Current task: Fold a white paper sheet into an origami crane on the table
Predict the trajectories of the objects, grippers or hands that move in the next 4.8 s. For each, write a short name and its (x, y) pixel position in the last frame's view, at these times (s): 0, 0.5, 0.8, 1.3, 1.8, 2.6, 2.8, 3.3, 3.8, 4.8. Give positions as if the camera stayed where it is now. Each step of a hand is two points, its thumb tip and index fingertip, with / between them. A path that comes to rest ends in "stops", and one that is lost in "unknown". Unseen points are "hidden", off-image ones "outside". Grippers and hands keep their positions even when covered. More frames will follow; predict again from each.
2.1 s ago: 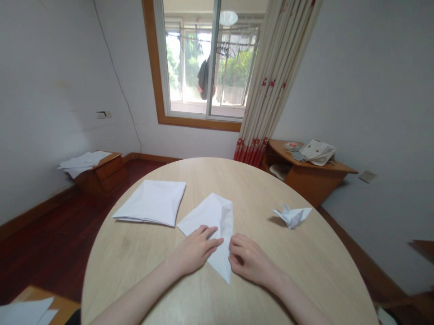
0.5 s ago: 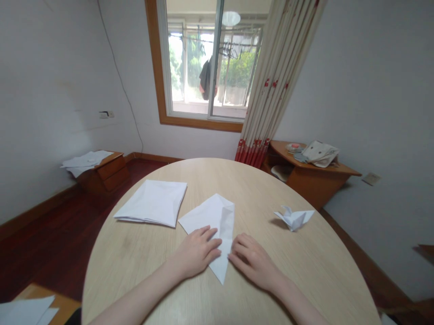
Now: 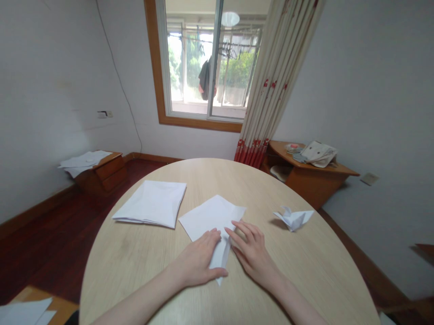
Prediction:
white folded paper sheet: (215, 227) (219, 228) (221, 227) (221, 227) (219, 226) (216, 236) (215, 247) (207, 267) (202, 277) (200, 281)
left hand: (226, 275)/(224, 236) (228, 283)/(233, 252) (230, 299)/(234, 251) (221, 263)/(230, 261) (219, 243)/(215, 246) (215, 237)/(221, 230) (218, 247)/(225, 248) (217, 239)/(218, 275) (226, 288)/(217, 280) (217, 278)/(227, 281)
right hand: (238, 244)/(225, 229) (243, 245)/(236, 249) (241, 252)/(231, 244) (239, 245)/(235, 249) (239, 241)/(242, 251) (239, 240)/(242, 251) (236, 247)/(241, 258) (233, 264)/(238, 270) (230, 267)/(232, 272) (230, 269)/(234, 271)

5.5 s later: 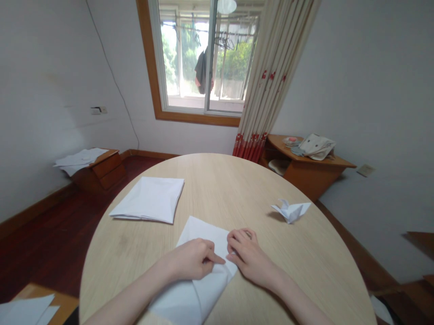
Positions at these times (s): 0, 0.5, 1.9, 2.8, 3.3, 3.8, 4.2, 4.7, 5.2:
white folded paper sheet: (200, 274) (199, 272) (200, 271) (201, 269) (201, 268) (200, 267) (200, 268) (204, 238) (212, 218)
left hand: (208, 262)/(227, 265) (208, 264)/(225, 264) (214, 266)/(221, 263) (223, 277)/(222, 262) (227, 293)/(222, 261) (226, 298)/(222, 264) (220, 294)/(224, 265) (218, 265)/(228, 255) (205, 233)/(225, 225)
right hand: (231, 253)/(231, 257) (232, 251)/(231, 250) (239, 256)/(245, 268) (243, 234)/(248, 244) (247, 230)/(249, 239) (241, 229)/(240, 235) (238, 242)/(220, 236) (236, 236)/(227, 229) (239, 232)/(233, 225)

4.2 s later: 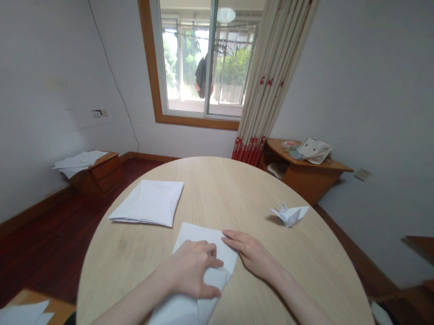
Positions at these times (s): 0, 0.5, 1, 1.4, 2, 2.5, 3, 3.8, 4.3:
white folded paper sheet: (199, 273) (204, 242) (211, 221) (213, 222) (211, 225) (211, 230) (217, 227) (220, 234) (225, 232)
left hand: (219, 299)/(224, 269) (217, 269)/(227, 259) (204, 237)/(224, 228) (209, 235)/(213, 215) (209, 231)/(204, 238) (216, 251)/(206, 234) (209, 242)/(208, 229) (203, 235)/(207, 239) (213, 279)/(211, 244)
right hand: (237, 246)/(219, 240) (235, 240)/(226, 232) (238, 236)/(232, 229) (234, 239)/(230, 237) (234, 240)/(227, 236) (234, 238)/(226, 232) (235, 239)/(227, 232) (231, 270)/(218, 256) (233, 289)/(217, 248)

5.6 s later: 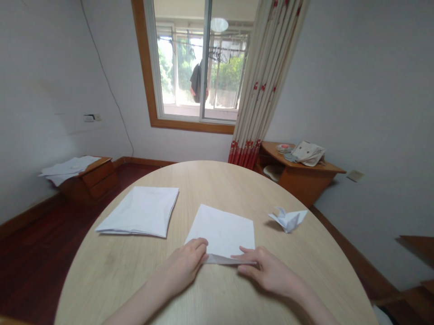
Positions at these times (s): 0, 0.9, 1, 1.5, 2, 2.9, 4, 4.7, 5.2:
white folded paper sheet: (221, 237) (217, 238) (216, 238) (219, 245) (219, 245) (217, 245) (209, 240) stops
left hand: (205, 253)/(210, 256) (211, 261)/(211, 263) (212, 262)/(212, 264) (211, 276)/(219, 268) (209, 279)/(223, 266) (211, 279)/(222, 262) (212, 263)/(218, 254) (208, 264)/(218, 254) (207, 264)/(218, 254)
right hand: (237, 269)/(232, 272) (232, 250)/(224, 235) (232, 252)/(223, 242) (230, 251)/(226, 250) (230, 249)/(226, 250) (230, 250)/(225, 249) (232, 242)/(235, 248) (230, 248)/(233, 256) (229, 263)/(231, 270)

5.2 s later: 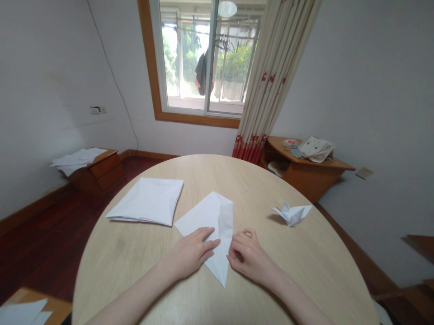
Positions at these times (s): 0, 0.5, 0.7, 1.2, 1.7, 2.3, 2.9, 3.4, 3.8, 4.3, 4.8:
left hand: (211, 251)/(221, 243) (211, 253)/(220, 243) (211, 252)/(221, 243) (210, 252)/(221, 243) (212, 248)/(221, 243) (219, 270)/(218, 245) (218, 269)/(219, 246) (216, 265)/(220, 249) (213, 268)/(223, 256) (205, 274)/(222, 264) (212, 255)/(216, 254)
right hand: (231, 251)/(234, 258) (232, 272)/(234, 276) (232, 279)/(233, 282) (230, 288)/(234, 290) (227, 273)/(234, 274) (233, 242)/(226, 238) (236, 241)/(221, 227) (232, 240)/(224, 231) (239, 245)/(232, 248) (240, 257)/(228, 257) (239, 249)/(232, 254)

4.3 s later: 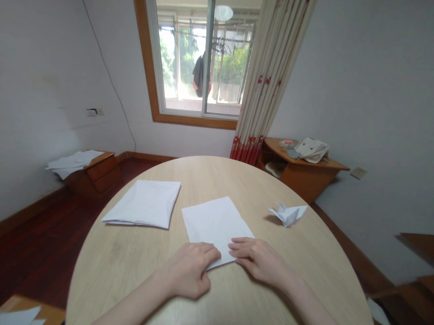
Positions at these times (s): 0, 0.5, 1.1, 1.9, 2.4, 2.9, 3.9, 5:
left hand: (202, 276)/(218, 266) (209, 257)/(213, 256) (210, 240)/(207, 239) (212, 242)/(218, 227) (214, 247)/(223, 240) (220, 251)/(217, 244) (215, 246)/(217, 226) (207, 238)/(201, 207)
right hand: (237, 259)/(225, 258) (236, 250)/(229, 255) (233, 241)/(235, 247) (230, 247)/(229, 249) (230, 246)/(230, 247) (230, 242)/(231, 248) (230, 246)/(231, 249) (216, 246)/(223, 248)

